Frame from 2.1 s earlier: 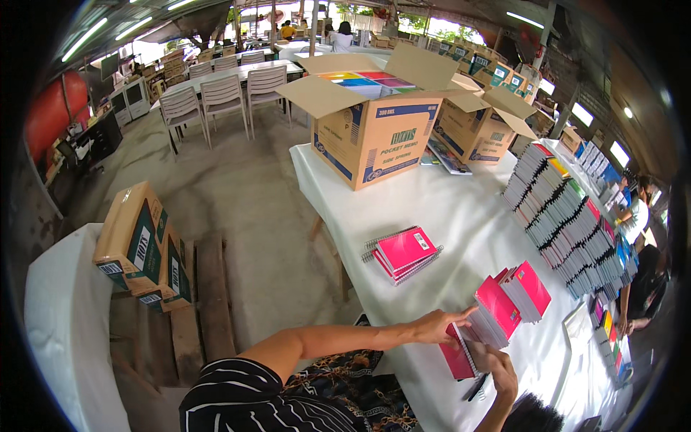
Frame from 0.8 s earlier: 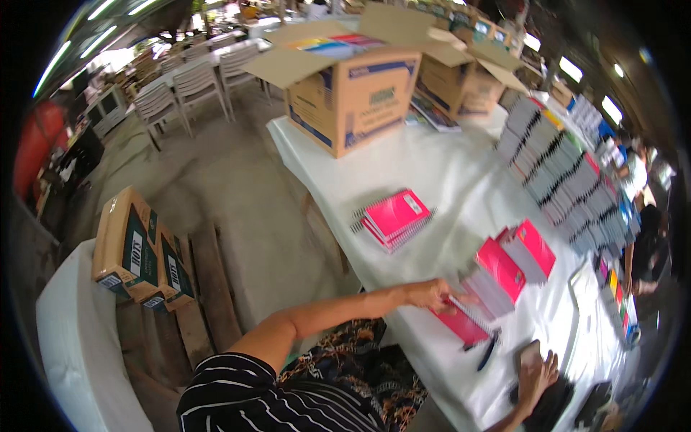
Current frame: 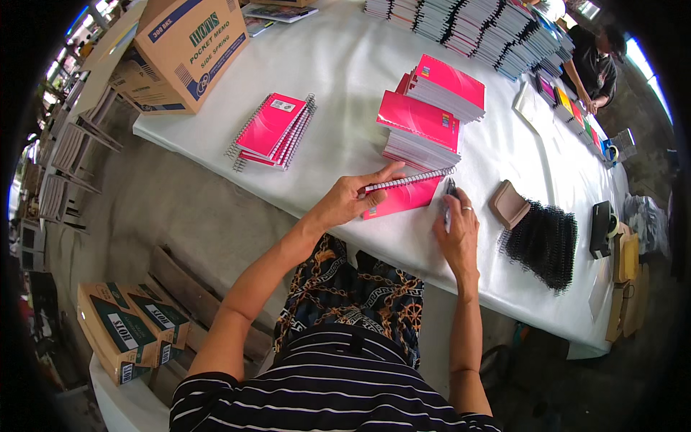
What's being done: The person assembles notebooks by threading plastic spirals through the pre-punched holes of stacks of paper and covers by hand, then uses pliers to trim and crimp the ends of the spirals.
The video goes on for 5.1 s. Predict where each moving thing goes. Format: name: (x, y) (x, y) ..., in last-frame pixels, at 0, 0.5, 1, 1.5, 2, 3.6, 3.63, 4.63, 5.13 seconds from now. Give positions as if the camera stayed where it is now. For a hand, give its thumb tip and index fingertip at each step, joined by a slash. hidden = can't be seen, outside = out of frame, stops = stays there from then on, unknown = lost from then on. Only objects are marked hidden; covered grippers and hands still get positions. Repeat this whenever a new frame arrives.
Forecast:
pink spiral notebook: (403, 194) (406, 201) (396, 180) (287, 103) (273, 121) stops
pink spiral notebook: (419, 119) (419, 119) (419, 119) (419, 119) (425, 120) (407, 209) (407, 209) stops
blue-handled pliers: (450, 201) (464, 218) (397, 222) (469, 207) (474, 217) stops
black spiral coil: hidden hidden hidden hidden hidden hidden hidden (497, 217) (474, 217)
left hand: (390, 197)/(397, 160) (392, 203)/(394, 179) (386, 198)/(394, 166) (288, 132)/(288, 93) (339, 154)/(331, 105) (384, 201)/(379, 147) (384, 200)/(378, 145) (417, 218)/(444, 186) (421, 216)/(451, 191)
right hand: (438, 216)/(452, 193) (454, 231)/(469, 210) (398, 240)/(402, 228) (474, 214)/(482, 203) (450, 132)/(462, 142) (403, 221)/(418, 211) (403, 221)/(418, 212) (513, 196)/(515, 195) (472, 216)/(471, 203)

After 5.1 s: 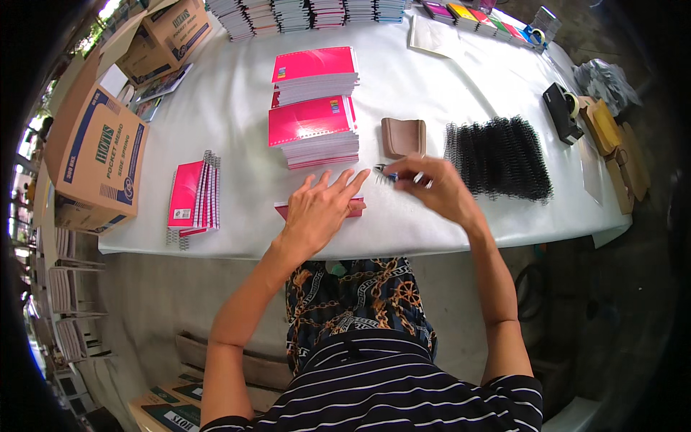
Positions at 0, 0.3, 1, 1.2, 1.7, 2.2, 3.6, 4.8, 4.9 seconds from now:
pink spiral notebook: (320, 207) (319, 208) (318, 209) (320, 210) (312, 221) (334, 222) (326, 204) (342, 191) (345, 192)
brown leather pad: (404, 137) (404, 137) (404, 137) (404, 137) (400, 141) (358, 223) (349, 190) (353, 172) (357, 174)
black spiral coil: (402, 179) (388, 190) (385, 196) (389, 199) (398, 218) (386, 211) (382, 191) (374, 182) (369, 186)
left hand: (351, 206)/(365, 167) (348, 206)/(366, 165) (353, 209)/(364, 164) (364, 215)/(368, 176) (375, 232)/(388, 198) (354, 228)/(342, 193) (345, 199)/(330, 140) (346, 195)/(295, 146) (352, 191)/(299, 139)
right hand: (400, 179)/(392, 167) (379, 195)/(376, 185) (372, 202)/(374, 192) (373, 201)/(374, 195) (411, 155)/(405, 130) (396, 197)/(377, 187) (383, 168)/(361, 167) (373, 169)/(361, 164) (386, 158)/(358, 161)

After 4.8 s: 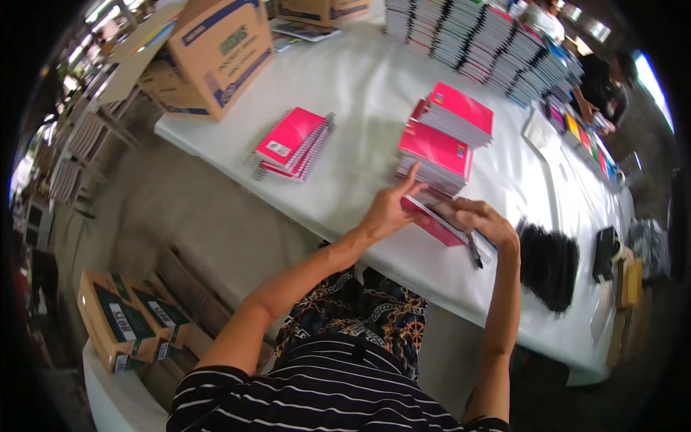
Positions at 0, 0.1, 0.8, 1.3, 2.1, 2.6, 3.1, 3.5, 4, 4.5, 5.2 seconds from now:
pink spiral notebook: (434, 222) (438, 225) (436, 227) (441, 231) (441, 233) (437, 217) (433, 208) (354, 132) (303, 96) (285, 134) (295, 133)
pink spiral notebook: (435, 148) (435, 148) (435, 148) (435, 148) (435, 148) (435, 148) (435, 148) (435, 148) (435, 148) (435, 148) (420, 178)
brown leather pad: (450, 213) (461, 217) (445, 215) (473, 210) (505, 215) stops
blue-handled pliers: (475, 252) (475, 252) (475, 252) (475, 252) (475, 252) (468, 254) (426, 257) (473, 241) (483, 248) stops
black spiral coil: (453, 230) (452, 231) (441, 229) (448, 228) (440, 226) (440, 218) (435, 213) (361, 137) (303, 112) (307, 143) (307, 143)
left hand: (426, 226)/(410, 162) (433, 226)/(418, 159) (429, 230)/(415, 162) (430, 228)/(431, 180) (423, 225)/(434, 199) (424, 239)/(431, 203) (407, 231)/(435, 196) (347, 172)/(354, 126) (287, 88)/(282, 58) (289, 132)/(282, 102) (422, 193)/(414, 173)
right hand: (461, 220)/(448, 210) (482, 218)/(453, 207) (461, 218)/(444, 204) (482, 214)/(468, 202) (472, 226)/(470, 214) (457, 260)/(471, 238) (421, 270)/(422, 253) (469, 244)/(473, 231) (317, 123)/(307, 100) (464, 157)/(480, 163) (435, 213)/(433, 214)

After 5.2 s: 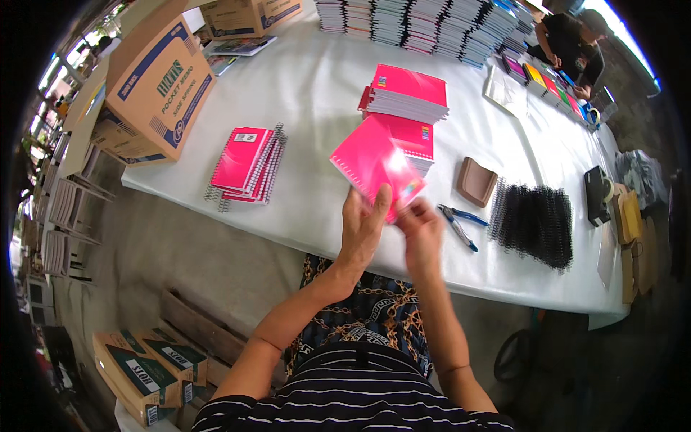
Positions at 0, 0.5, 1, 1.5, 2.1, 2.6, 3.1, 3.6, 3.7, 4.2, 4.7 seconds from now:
pink spiral notebook: (377, 167) (378, 218) (384, 225) (374, 228) (375, 225) (376, 224) (377, 225) (373, 232) (372, 232) (376, 229) (369, 226)
brown leather pad: (476, 181) (476, 181) (476, 181) (485, 177) (480, 183) (480, 183) (480, 183) (465, 186) (434, 232) (422, 224) (408, 215)
black spiral coil: hidden hidden hidden (492, 213) (497, 199) (434, 228) (435, 231) (436, 248) (439, 247) (428, 246) (411, 243)
left hand: (381, 184)/(370, 164) (371, 217)/(359, 159) (400, 234)/(387, 173) (403, 239)/(414, 203) (403, 232)/(412, 202) (407, 230)/(417, 200) (414, 239)/(423, 205) (403, 249)/(420, 199) (399, 247)/(415, 192) (404, 246)/(417, 180) (374, 236)/(387, 179)
right hand: (402, 198)/(401, 200) (390, 223)/(396, 213) (385, 237)/(393, 220) (499, 182)/(503, 182) (506, 179)/(505, 175) (425, 233)/(426, 226) (425, 233)/(428, 222) (463, 211)/(454, 186) (453, 233)/(428, 213) (435, 236)/(412, 216) (416, 227)/(395, 209)

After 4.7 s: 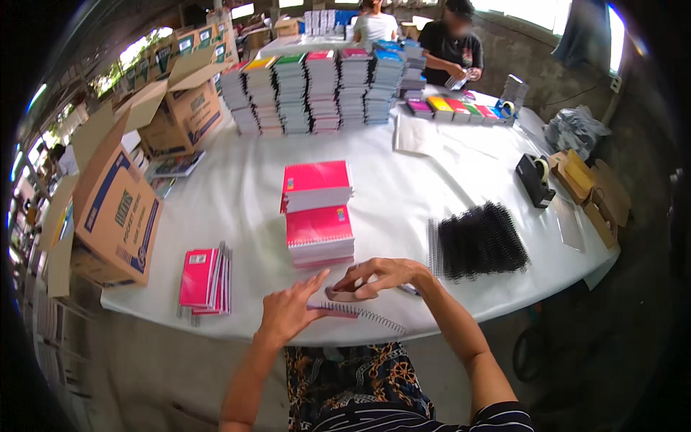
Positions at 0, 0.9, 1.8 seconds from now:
pink spiral notebook: (320, 310) (351, 312) (340, 307)
brown leather pad: (345, 293) (352, 292) (406, 240)
black spiral coil: (362, 313) (365, 308) (336, 304)
left hand: (329, 316)/(324, 266) (342, 309)/(310, 264) (331, 312)/(319, 271)
right hand: (359, 299)/(339, 289) (364, 296)/(349, 288) (358, 305)/(352, 292)

